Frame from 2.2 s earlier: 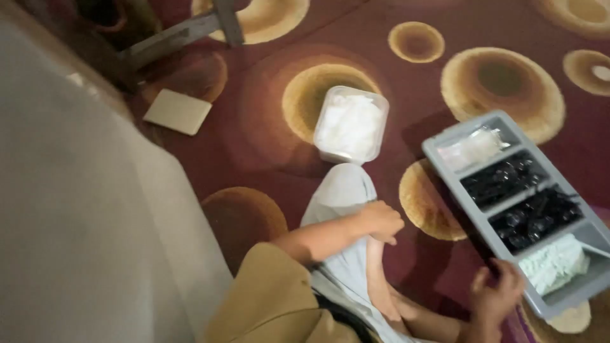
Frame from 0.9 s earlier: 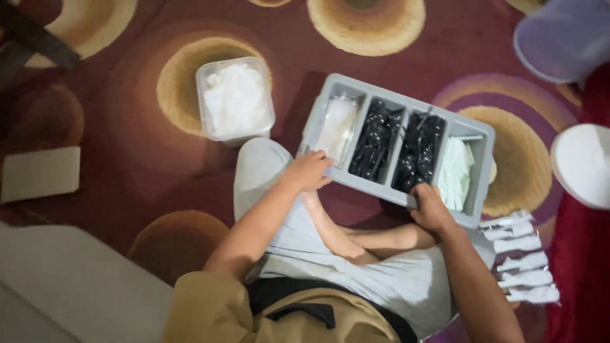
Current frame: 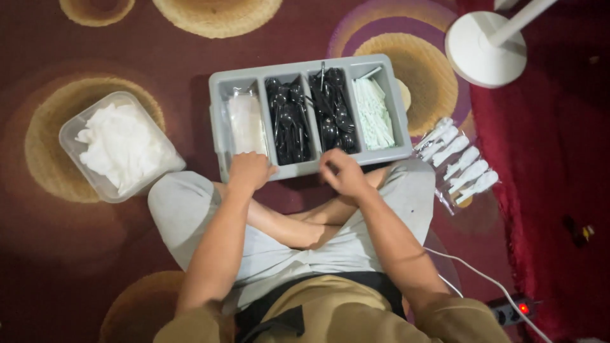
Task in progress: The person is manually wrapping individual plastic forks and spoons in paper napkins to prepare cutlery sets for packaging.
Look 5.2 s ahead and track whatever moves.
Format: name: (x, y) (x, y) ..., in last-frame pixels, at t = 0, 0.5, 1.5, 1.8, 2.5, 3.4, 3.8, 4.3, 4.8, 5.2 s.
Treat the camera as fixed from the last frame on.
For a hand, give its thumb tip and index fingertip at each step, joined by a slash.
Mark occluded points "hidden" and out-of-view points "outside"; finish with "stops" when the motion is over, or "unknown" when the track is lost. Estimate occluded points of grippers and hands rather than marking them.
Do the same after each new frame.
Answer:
white paper napkin: hidden hidden hidden (114, 151) (139, 135) (136, 146) (280, 124) (336, 158) (316, 173) (309, 162)
left hand: (276, 168)/(262, 168) (277, 178)/(270, 167) (134, 155)/(125, 157) (118, 158)/(126, 159) (131, 142)/(128, 130) (131, 153)/(123, 147) (288, 151)/(290, 143) (319, 182)/(328, 178) (321, 170)/(306, 151) (296, 154)/(298, 156)
right hand: (318, 168)/(320, 166) (326, 163)/(326, 160) (325, 159)/(326, 157) (323, 161)/(324, 161) (323, 163)/(324, 162) (323, 161)/(323, 162) (315, 153)/(311, 137) (347, 142)/(347, 137) (324, 148)/(321, 150) (328, 150)/(327, 147)

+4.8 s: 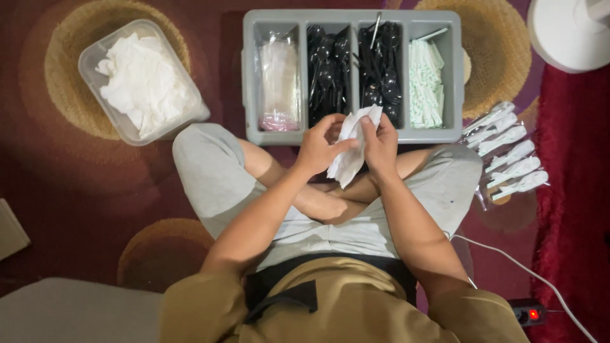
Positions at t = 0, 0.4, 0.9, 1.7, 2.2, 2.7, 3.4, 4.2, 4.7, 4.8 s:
white paper napkin: (353, 145) (345, 130) (368, 126) (381, 120) (373, 121) (376, 113) (380, 106) (386, 99) stops
black plastic fork: hidden hidden hidden hidden hidden hidden (337, 118) (368, 132) (359, 136) (362, 134)
black plastic spoon: hidden hidden hidden hidden hidden (322, 88) (333, 105) (351, 120) (360, 128) (359, 127)
left hand: (359, 143)/(345, 118) (333, 119)/(333, 121) (329, 99)/(322, 99) (318, 103)/(316, 105) (322, 104)/(316, 106) (314, 102)/(312, 101) (336, 109)/(338, 107) (362, 149)/(361, 141) (353, 153)/(350, 148) (353, 148)/(351, 144)
right hand: (367, 118)/(364, 119) (371, 120)/(370, 117) (377, 115)/(403, 91) (403, 110)/(411, 99) (391, 113)/(396, 108) (385, 109)/(391, 99) (393, 109)/(404, 93) (388, 113)/(410, 93) (380, 118)/(403, 94) (384, 116)/(407, 93)

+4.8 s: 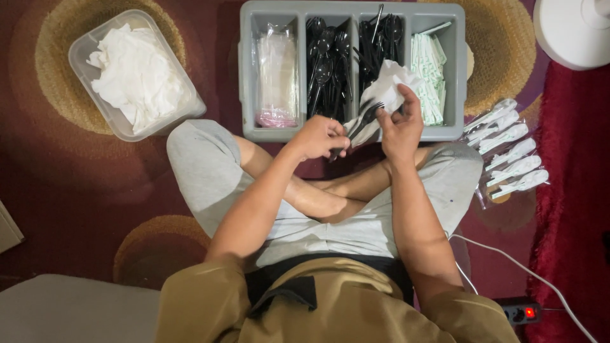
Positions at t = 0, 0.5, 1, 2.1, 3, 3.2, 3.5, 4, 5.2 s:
white paper napkin: (383, 98) (386, 97) (376, 104) (371, 108) (378, 112) (376, 114) (377, 114) (363, 120) (357, 125)
black plastic spoon: (355, 123) (342, 112) (354, 126) (361, 122) (363, 124) (362, 124) (360, 122) hidden hidden
left hand: (348, 145)/(346, 140) (346, 105)/(348, 97) (362, 135)/(361, 110) (361, 132)/(355, 120) (361, 128)/(357, 118) (360, 128)/(357, 118) stops
right hand: (380, 112)/(405, 88) (383, 112)/(410, 89) (372, 120)/(399, 95) (379, 105)/(400, 85) (388, 105)/(423, 83) (400, 101)/(435, 80) (404, 107)/(424, 91) (383, 109)/(387, 103) (366, 114)/(374, 114)

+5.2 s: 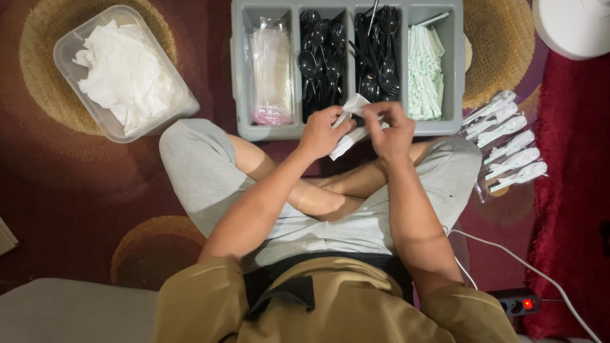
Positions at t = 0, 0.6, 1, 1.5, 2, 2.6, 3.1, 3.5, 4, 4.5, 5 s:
white paper napkin: (355, 120) (345, 103) (346, 102) (352, 101) (344, 107) (346, 110) (339, 113) (338, 116) (339, 114) (346, 107) (361, 97)
left hand: (354, 121)/(349, 112) (336, 101)/(335, 98) (335, 98)/(335, 97) (336, 101)/(332, 98) (329, 94)/(326, 90) (338, 105)/(342, 99) (334, 104)/(320, 83) (335, 107)/(331, 92) (331, 96)/(329, 87) (344, 105)/(335, 93) (345, 117)/(348, 110)
right hand: (364, 110)/(372, 109) (355, 127)/(354, 115) (356, 126)/(347, 107) (342, 123)/(346, 103) (340, 124)/(343, 110) (338, 127)/(339, 119) (340, 126)/(346, 102) (340, 129)/(360, 88) (345, 125)/(361, 96) (343, 123)/(347, 100) (367, 115)/(363, 91)

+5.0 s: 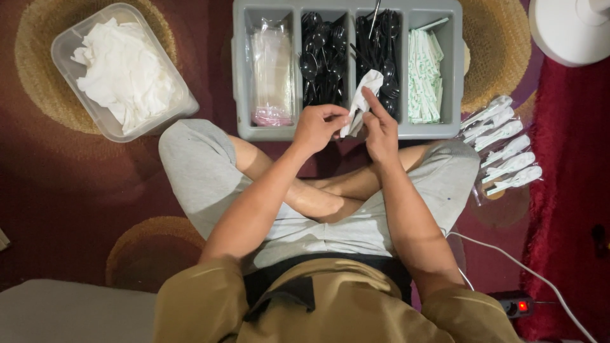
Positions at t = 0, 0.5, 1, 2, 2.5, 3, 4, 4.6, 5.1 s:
white paper napkin: (362, 100) (364, 101) (377, 97) (377, 94) (435, 85) (518, 104) (457, 91) (399, 96) (371, 101)
white and green toothpick packet: hidden hidden hidden hidden hidden hidden (364, 105) (358, 122) (360, 127)
left hand: (347, 119)/(349, 112) (352, 127)/(343, 119) (357, 126)/(358, 126) (351, 121)/(351, 123) (360, 129)/(359, 136) (418, 100)/(423, 99) (362, 125)/(358, 124) (355, 131)/(352, 121) (357, 133)/(355, 127)
right hand: (368, 118)/(365, 94) (359, 120)/(369, 98) (364, 110)/(380, 89) (360, 115)/(384, 86) (412, 100)/(450, 77) (485, 111)/(528, 101) (463, 102)/(467, 84) (396, 102)/(402, 88) (382, 103)/(377, 90)

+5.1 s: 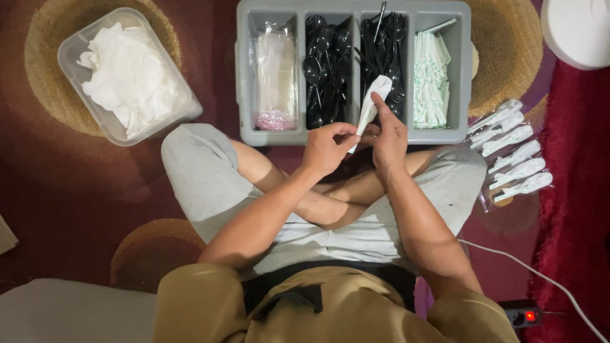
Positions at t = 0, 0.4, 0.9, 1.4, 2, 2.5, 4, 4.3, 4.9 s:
white paper napkin: (372, 105) (374, 103) (399, 106) (399, 102) (387, 101) (368, 113) (338, 136) stops
white and green toothpick packet: (360, 131) (360, 129) (386, 125) (382, 124) (372, 130) (360, 146) (344, 163) stops
clear plastic sleeve: hidden hidden hidden hidden (284, 113) (325, 87) (315, 89) (317, 90) (324, 91)
left hand: (358, 137)/(356, 130) (356, 137)/(352, 132) (275, 89)/(269, 84) (280, 106)/(276, 106) (287, 94)/(275, 84) (330, 121)/(311, 92) (319, 100)/(318, 96) (314, 96)/(310, 90) (329, 106)/(325, 101)
right hand: (383, 106)/(378, 93) (365, 120)/(377, 97) (397, 109)/(415, 88) (394, 108)/(413, 87) (379, 114)/(393, 90) (361, 133)/(371, 106) (337, 152)/(333, 130) (339, 156)/(334, 132) (336, 152)/(333, 128)

